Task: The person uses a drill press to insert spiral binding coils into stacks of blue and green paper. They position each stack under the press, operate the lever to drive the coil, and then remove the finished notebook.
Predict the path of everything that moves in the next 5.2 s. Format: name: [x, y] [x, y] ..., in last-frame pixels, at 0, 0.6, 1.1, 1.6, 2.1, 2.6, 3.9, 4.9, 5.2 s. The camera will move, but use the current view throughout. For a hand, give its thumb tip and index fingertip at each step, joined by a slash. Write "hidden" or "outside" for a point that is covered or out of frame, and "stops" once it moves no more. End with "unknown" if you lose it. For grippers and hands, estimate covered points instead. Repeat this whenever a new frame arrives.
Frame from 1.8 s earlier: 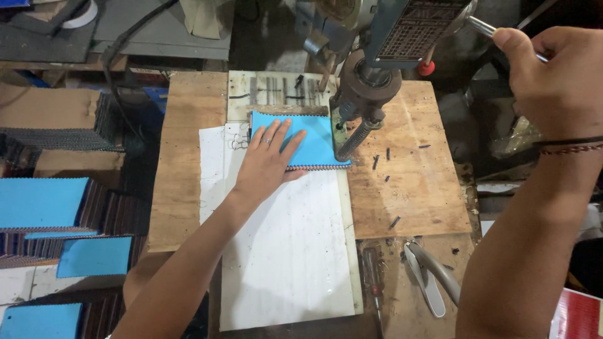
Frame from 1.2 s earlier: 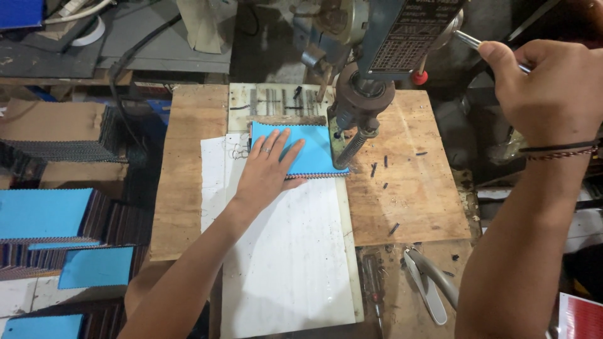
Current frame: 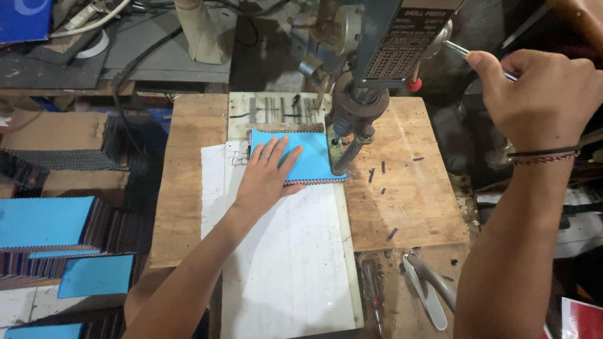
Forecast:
drill press lever with red knob: [477, 58] [475, 61] [475, 64] [471, 65] [471, 66] [471, 67] [467, 72] [465, 76] [464, 77]
right hand: [473, 49]/[514, 97] [470, 52]/[507, 97] [469, 54]/[508, 104] [467, 55]/[503, 106] [465, 56]/[499, 105] [466, 58]/[498, 107] [464, 64]/[481, 103] [459, 73]/[492, 120] [464, 74]/[497, 119]

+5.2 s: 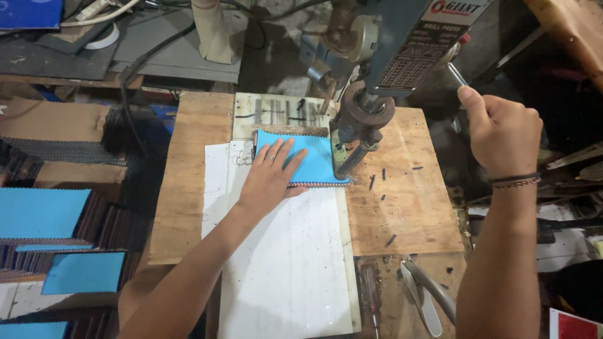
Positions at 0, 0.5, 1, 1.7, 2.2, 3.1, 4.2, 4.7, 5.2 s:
drill press lever with red knob: [466, 91] [465, 93] [464, 93] [463, 95] [461, 96] [459, 97] [453, 96] [451, 124] hidden
screwdriver with dark red handle: [372, 302] [372, 302] [372, 302] [372, 302] [372, 302] [372, 302] [372, 302] [372, 317] [370, 288]
left hand: [307, 189]/[304, 150] [307, 190]/[303, 149] [307, 189]/[303, 150] [307, 190]/[303, 150] [307, 191]/[303, 151] [307, 191]/[303, 150] [336, 268]/[347, 248] [364, 328]/[366, 307] [350, 296]/[368, 280]
right hand: [466, 89]/[496, 133] [467, 90]/[483, 135] [466, 91]/[481, 136] [464, 91]/[479, 139] [464, 93]/[477, 140] [462, 96]/[468, 137] [458, 98]/[463, 134] [450, 110]/[454, 136] [438, 108]/[443, 126]

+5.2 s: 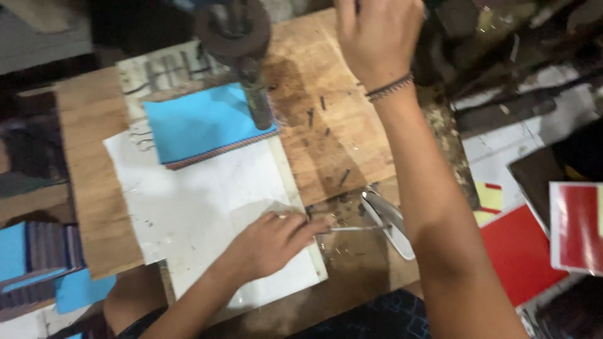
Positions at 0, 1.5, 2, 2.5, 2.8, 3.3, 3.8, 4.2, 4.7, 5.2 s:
screwdriver with dark red handle: [320, 230] [138, 168] [282, 221] [204, 248] [185, 246] stops
left hand: [310, 240]/[327, 218] [176, 160]/[174, 155] [306, 229]/[317, 216] [251, 232]/[249, 231] [230, 180]/[218, 162] [250, 201]/[266, 192] [240, 125]/[236, 103] [241, 130]/[238, 104] [216, 140]/[211, 109] [213, 142]/[206, 111]
right hand: outside/[361, 10] outside/[377, 25] outside/[380, 27] outside/[381, 28] outside/[380, 24] outside/[379, 25] outside/[378, 26] outside/[380, 30] stops

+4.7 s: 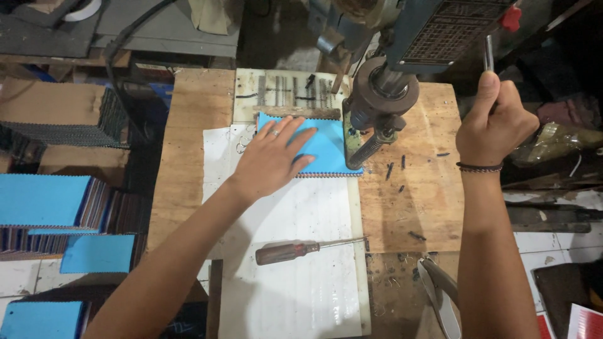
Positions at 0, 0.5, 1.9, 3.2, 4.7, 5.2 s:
right hand: [494, 75]/[490, 116] [495, 80]/[490, 117] [471, 76]/[488, 115] [481, 67]/[477, 109] [487, 66]/[480, 102] [488, 65]/[480, 102]

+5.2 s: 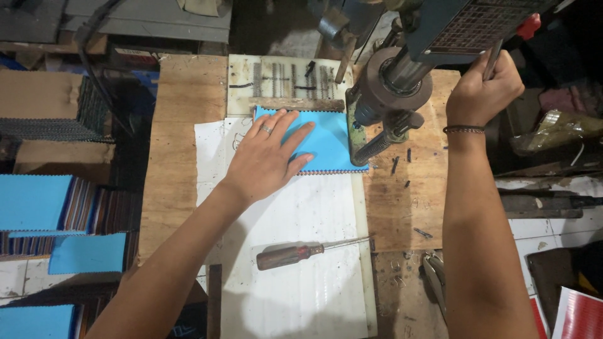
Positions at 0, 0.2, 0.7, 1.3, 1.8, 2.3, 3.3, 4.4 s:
blue and green swatch stack with binder clip: [307, 141] [307, 141] [307, 141] [307, 141] [307, 141] [313, 145] [294, 213] [296, 267]
drill press lever with red knob: [493, 59] [493, 59] [492, 60] [515, 62] [508, 65] [501, 69] [484, 71] [484, 71]
screwdriver with dark red handle: [307, 250] [307, 250] [307, 250] [307, 250] [307, 250] [307, 250] [357, 307] [305, 283]
left hand: [311, 156]/[310, 125] [311, 157]/[311, 126] [314, 159]/[313, 128] [312, 160]/[311, 128] [301, 171]/[300, 137] [256, 163]/[281, 150] [285, 251]/[290, 253] [304, 216]/[276, 198]
right hand: [494, 47]/[484, 87] [493, 45]/[482, 85] [491, 53]/[488, 82] [505, 61]/[512, 105] unknown

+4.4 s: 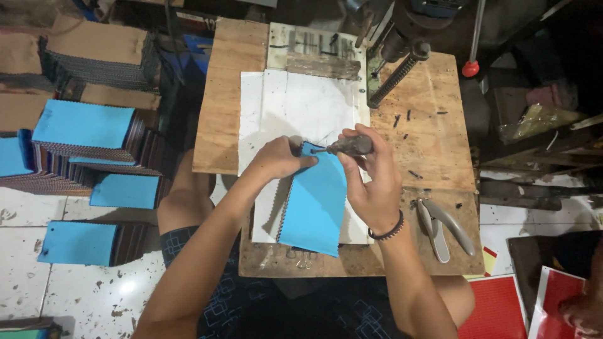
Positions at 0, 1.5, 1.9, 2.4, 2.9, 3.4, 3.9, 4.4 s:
blue and green swatch stack with binder clip: [314, 200] [321, 208] [320, 209] [317, 210] [331, 183] [330, 165] [331, 180] [332, 183]
screwdriver with dark red handle: [343, 147] [422, 147] [411, 165] [397, 188] stops
left hand: [323, 160]/[296, 151] [314, 158]/[299, 126] [314, 161]/[299, 121] [329, 171]/[299, 147] [299, 205]/[288, 185] [286, 184]/[294, 175] [300, 175]/[298, 149] [315, 175]/[319, 153]
right hand: [344, 154]/[360, 127] [407, 149]/[413, 127] [360, 159]/[365, 140] [315, 172]/[305, 153] [368, 156]/[358, 132] [373, 181]/[376, 174] [362, 207]/[366, 192] [359, 210]/[361, 196]

